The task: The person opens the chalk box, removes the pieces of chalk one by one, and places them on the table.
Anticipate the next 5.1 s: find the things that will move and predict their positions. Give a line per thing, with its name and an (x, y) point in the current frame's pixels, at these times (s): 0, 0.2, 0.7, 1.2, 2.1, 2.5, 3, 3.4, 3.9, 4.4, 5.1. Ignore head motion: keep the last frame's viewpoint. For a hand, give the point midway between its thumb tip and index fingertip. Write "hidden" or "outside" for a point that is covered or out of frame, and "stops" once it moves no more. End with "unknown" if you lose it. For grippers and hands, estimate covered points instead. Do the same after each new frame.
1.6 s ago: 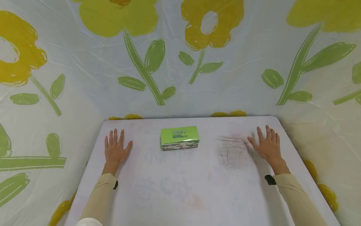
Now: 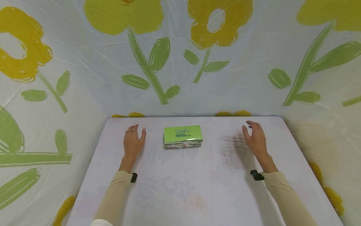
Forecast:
green cardboard chalk box: (183, 137) (183, 137) (183, 137) (183, 137) (183, 137) (183, 137) (184, 138) (185, 140) (185, 142) (187, 145) (186, 146)
left hand: (147, 128) (150, 127) (157, 126) (164, 127) (172, 130) (172, 131) (172, 133) (174, 135) (177, 141) (178, 145) (178, 146)
right hand: (251, 124) (248, 124) (239, 124) (231, 124) (213, 126) (206, 128) (205, 129) (206, 130) (207, 133) (208, 136) (196, 146)

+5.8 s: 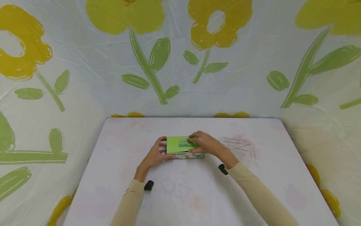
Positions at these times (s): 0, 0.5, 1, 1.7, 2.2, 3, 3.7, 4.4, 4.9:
right hand: (195, 146) (195, 145) (194, 142) (208, 135) (209, 135) (207, 128) (208, 133) (210, 135) (209, 143)

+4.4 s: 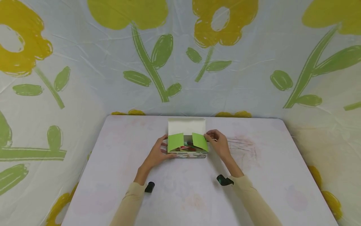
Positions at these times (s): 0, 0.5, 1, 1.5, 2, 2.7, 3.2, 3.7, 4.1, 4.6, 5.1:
left hand: (178, 145) (178, 144) (177, 145) (173, 147) (171, 151) (173, 152) (177, 154) (182, 153) stops
right hand: (212, 134) (211, 142) (211, 145) (216, 149) (216, 150) (214, 151) (214, 152) (209, 154) (205, 146) (197, 141) (189, 147)

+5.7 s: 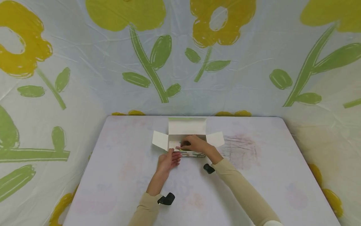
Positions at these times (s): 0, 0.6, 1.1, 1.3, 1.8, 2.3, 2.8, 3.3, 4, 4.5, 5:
pink chalk stick: (182, 147) (184, 146) (193, 137) (198, 133) (215, 125) (228, 127) (233, 136) (234, 143) stops
right hand: (188, 148) (191, 147) (199, 139) (204, 136) (221, 126) (233, 127) (239, 137) (242, 144) (242, 133) (233, 125) (216, 126)

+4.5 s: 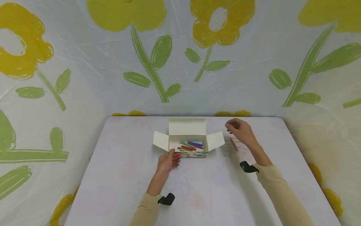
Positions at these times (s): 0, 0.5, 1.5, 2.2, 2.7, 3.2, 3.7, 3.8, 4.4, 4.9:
right hand: (232, 125) (216, 126) (194, 143) (194, 147) (193, 148) (190, 149) (188, 148) (187, 148) (185, 148) (185, 147)

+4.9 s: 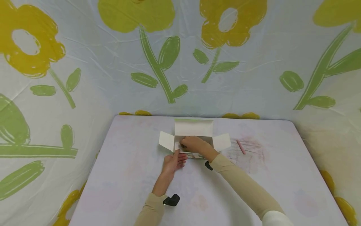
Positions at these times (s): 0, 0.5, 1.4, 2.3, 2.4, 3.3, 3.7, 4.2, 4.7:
gray-brown chalk stick: (184, 148) (188, 145) (207, 137) (235, 134) (238, 135) (249, 149) stops
right hand: (191, 148) (193, 147) (208, 133) (242, 125) (245, 126) (256, 141) (254, 141) (255, 137) (248, 130)

